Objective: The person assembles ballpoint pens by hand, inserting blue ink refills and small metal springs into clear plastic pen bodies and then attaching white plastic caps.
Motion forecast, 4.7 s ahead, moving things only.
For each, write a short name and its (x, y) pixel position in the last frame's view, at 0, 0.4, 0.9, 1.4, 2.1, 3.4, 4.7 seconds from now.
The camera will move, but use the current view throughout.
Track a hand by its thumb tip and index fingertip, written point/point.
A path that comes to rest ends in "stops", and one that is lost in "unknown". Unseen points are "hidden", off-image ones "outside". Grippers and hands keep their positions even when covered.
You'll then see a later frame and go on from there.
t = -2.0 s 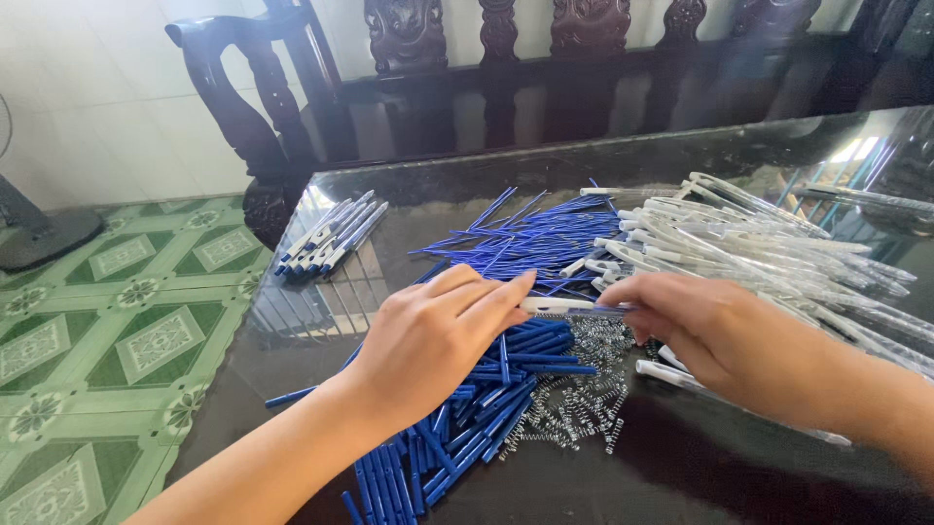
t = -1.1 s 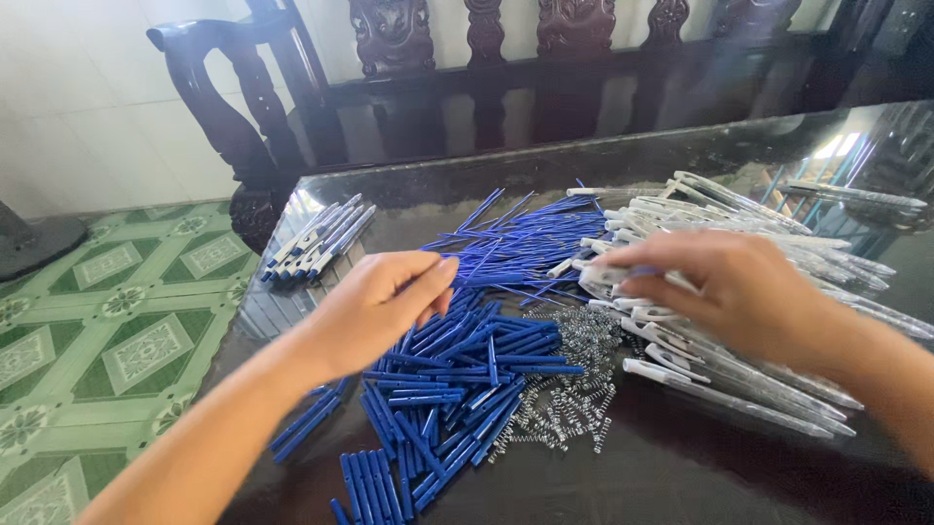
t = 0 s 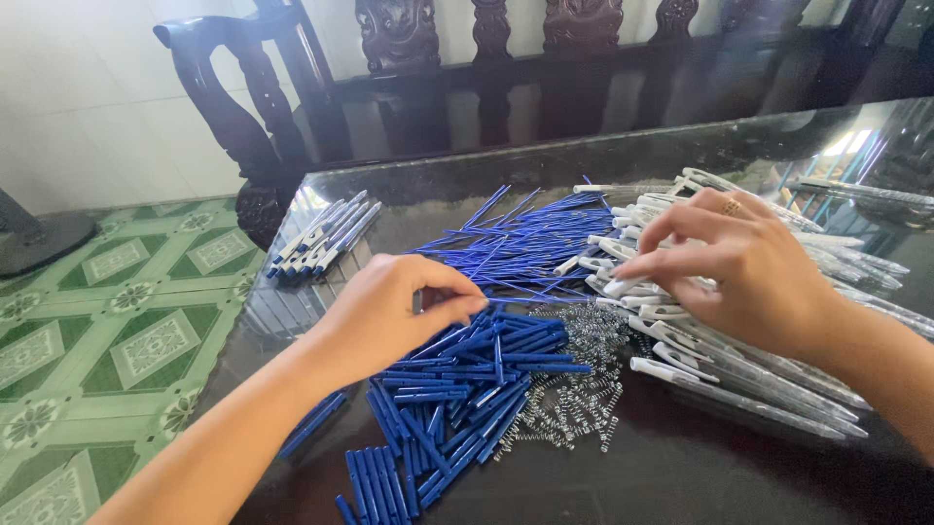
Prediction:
clear pen with white clip: (664, 268) (684, 246) hidden hidden hidden hidden hidden
clear pen with white clip: hidden hidden hidden (370, 239) (375, 245) (584, 311) (593, 313)
left hand: (480, 307)/(486, 311) (445, 264)/(434, 248) (349, 255)/(315, 242) (293, 296)/(307, 278) (326, 290)/(335, 260) (531, 310)/(508, 297) (545, 339)/(522, 344)
right hand: (647, 283)/(617, 279) (675, 264)/(637, 247) (666, 247)/(652, 200) (664, 252)/(645, 207) (661, 423)/(687, 367) (604, 328)/(568, 302) (615, 309)/(587, 317)

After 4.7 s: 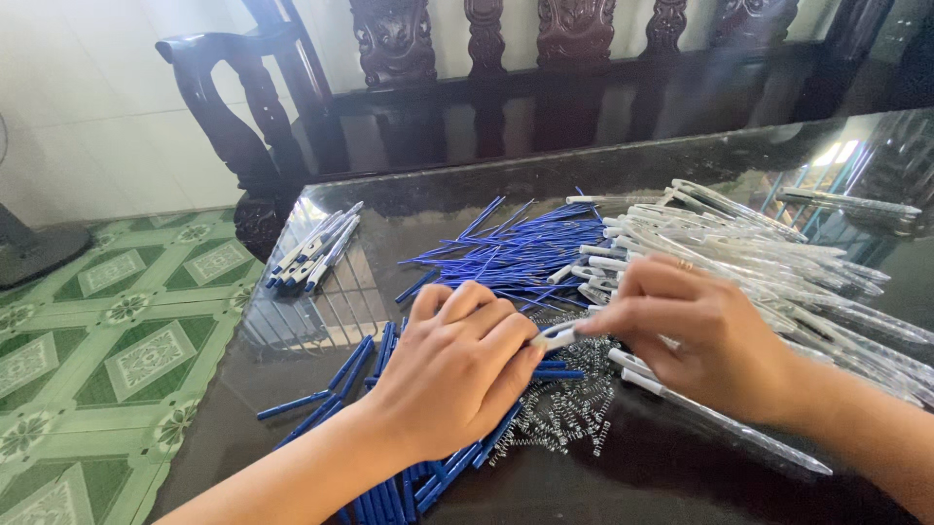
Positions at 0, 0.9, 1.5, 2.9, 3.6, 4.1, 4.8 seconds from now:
clear pen with white clip: (587, 325) (601, 310) (645, 284) (680, 248) hidden hidden hidden
clear pen with white clip: hidden hidden hidden hidden (437, 220) (579, 326) (645, 291)
thin blue ink refill: hidden (530, 325) (520, 297) hidden hidden hidden hidden
left hand: (539, 352)/(518, 356) (535, 344)/(521, 316) (483, 301)/(480, 298) (345, 279)/(319, 272) (399, 239)/(394, 243) (530, 335)/(508, 326) (457, 293)/(425, 331)
right hand: (608, 322)/(581, 330) (607, 321)/(582, 311) (658, 281)/(632, 290) (667, 253)/(671, 233) (618, 283)/(625, 211) (591, 342)/(571, 313) (615, 315)/(590, 291)

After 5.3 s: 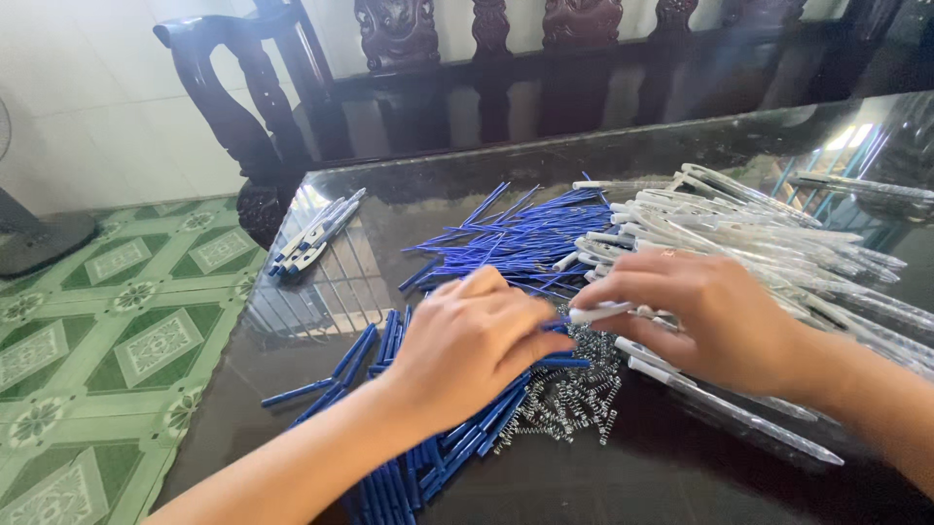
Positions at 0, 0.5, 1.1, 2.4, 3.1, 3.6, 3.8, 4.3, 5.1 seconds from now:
clear pen with white clip: (628, 306) (654, 291) hidden hidden hidden hidden hidden hidden hidden
clear pen with white clip: hidden hidden hidden (592, 367) (597, 360) (655, 279) (634, 296) (654, 296) hidden
thin blue ink refill: (560, 321) (527, 288) hidden hidden hidden hidden hidden hidden hidden
thin blue ink refill: hidden hidden hidden hidden hidden (576, 282) (550, 303) (524, 286) hidden
left hand: (565, 347)/(545, 318) (479, 285)/(477, 276) (367, 214)/(362, 217) (577, 374)/(554, 383) (576, 375)/(516, 385) (477, 321)/(435, 348) (522, 338)/(478, 314) (478, 292)/(468, 288) (300, 247)/(290, 230)
right hand: (599, 327)/(581, 310) (646, 307)/(613, 296) (687, 250)/(640, 213) (589, 384)/(556, 314) (597, 372)/(583, 354) (674, 286)/(598, 279) (675, 296)/(568, 302) (663, 294)/(605, 298) (685, 248)/(638, 216)

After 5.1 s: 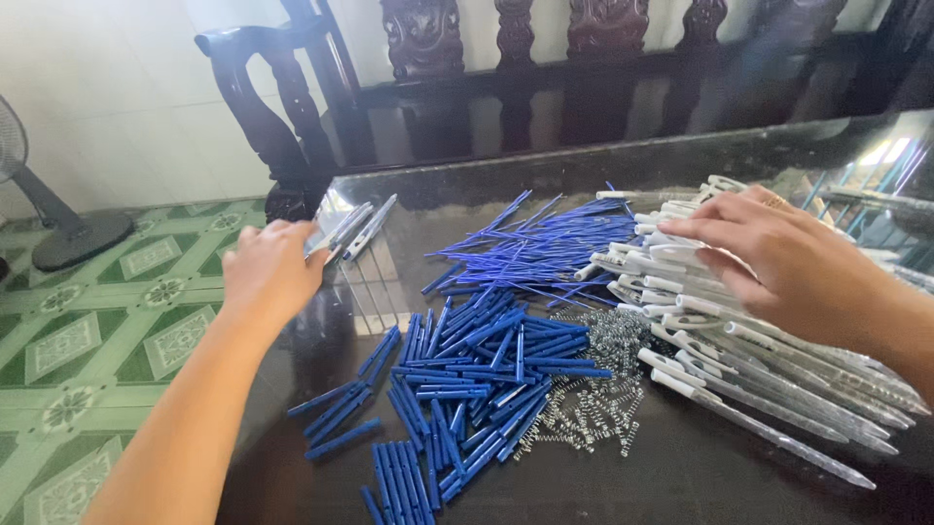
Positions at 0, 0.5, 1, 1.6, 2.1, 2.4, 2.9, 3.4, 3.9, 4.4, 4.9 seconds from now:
clear pen with white clip: hidden (344, 226) (355, 208) (597, 331) (622, 314) (618, 328) (688, 255) (647, 303) (686, 280) hidden hidden
thin blue ink refill: hidden hidden hidden hidden hidden hidden (621, 271) (564, 307) (500, 261) hidden hidden
left hand: (328, 248)/(319, 232) (337, 262)/(335, 276) (311, 268)/(326, 245) (537, 321)/(516, 327) (524, 321)/(489, 354) (533, 322)/(514, 375) (477, 337)/(433, 349) (526, 320)/(526, 312) (460, 269)/(459, 256) (323, 267)/(322, 254) (327, 269)/(319, 275)
right hand: (709, 260)/(662, 227) (691, 261)/(660, 213) (670, 277)/(642, 223) (620, 351)/(591, 315) (618, 337)/(579, 305) (618, 328)/(576, 318) (678, 270)/(643, 259) (649, 311)/(604, 298) (698, 292)/(643, 278) (700, 262)/(660, 214) (686, 269)/(652, 218)

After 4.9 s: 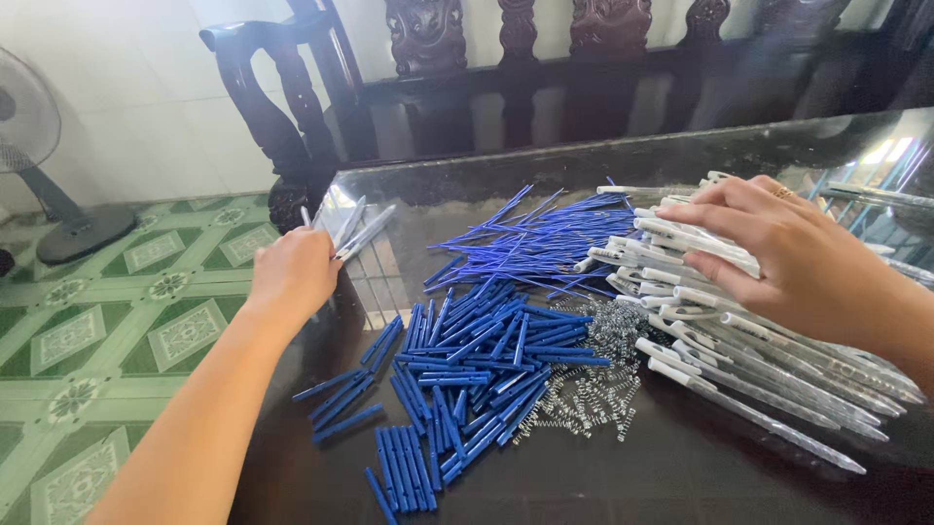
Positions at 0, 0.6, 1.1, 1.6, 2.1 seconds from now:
clear pen with white clip: (308, 223) hidden hidden hidden (619, 331)
clear pen with white clip: (347, 227) (403, 240) stops
clear pen with white clip: (363, 235) (409, 257) stops
left hand: (335, 262)/(326, 268) (369, 260)/(356, 260) (295, 278)/(311, 284) (549, 336)/(537, 345) (555, 328)/(542, 329)
right hand: (691, 262)/(658, 212) (687, 263)/(653, 217) (684, 269)/(649, 222) (586, 364)/(582, 264) (630, 343)/(615, 337)

